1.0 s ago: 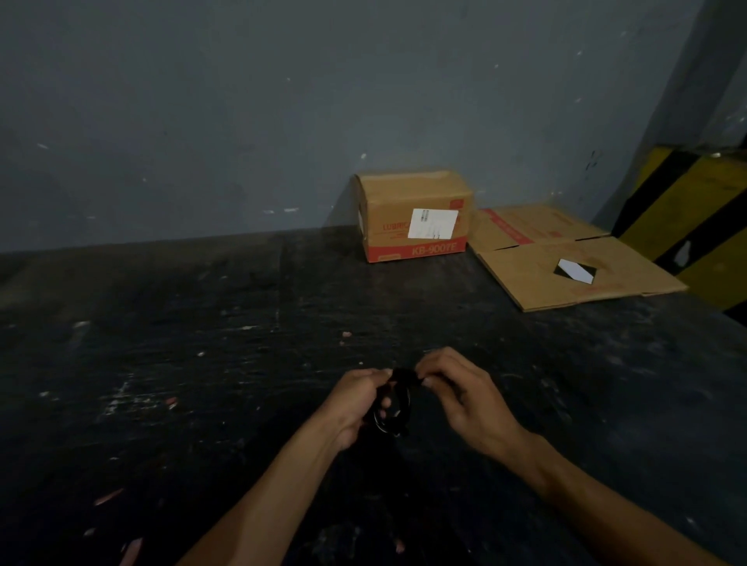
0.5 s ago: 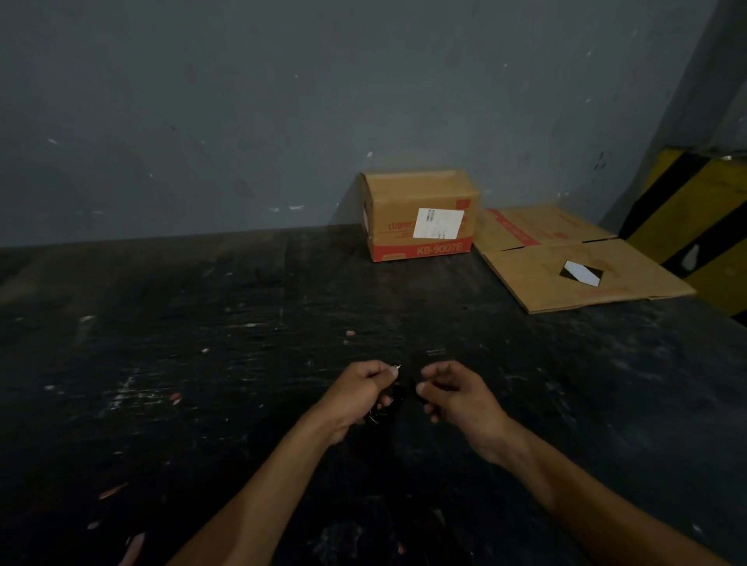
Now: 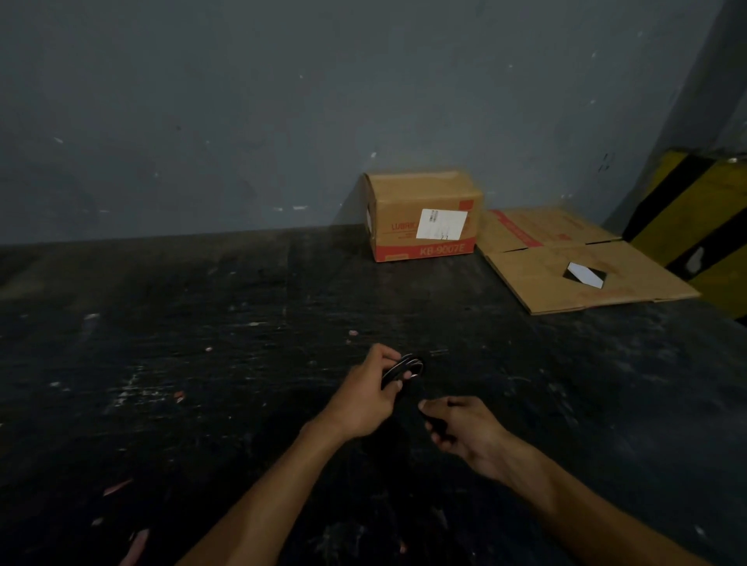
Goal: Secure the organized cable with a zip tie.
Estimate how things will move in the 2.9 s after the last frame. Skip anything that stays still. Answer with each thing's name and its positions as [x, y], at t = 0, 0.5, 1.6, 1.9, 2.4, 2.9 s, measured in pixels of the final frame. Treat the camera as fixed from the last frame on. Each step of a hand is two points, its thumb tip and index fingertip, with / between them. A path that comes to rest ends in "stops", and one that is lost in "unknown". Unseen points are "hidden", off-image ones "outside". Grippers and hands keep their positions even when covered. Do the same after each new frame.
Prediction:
coiled black cable: [403, 370] [412, 386] [410, 408] [408, 420] [411, 429] [399, 443]
left hand: [401, 382]/[403, 359] [405, 385]/[415, 367] [407, 401]/[399, 373] [409, 400]/[400, 376] [394, 431]/[385, 415] [375, 436]/[376, 424]
right hand: [416, 405]/[419, 413] [412, 390]/[404, 387] [420, 391]/[421, 388] [419, 390]/[415, 378] [444, 416]/[443, 406] [436, 446]/[418, 431]

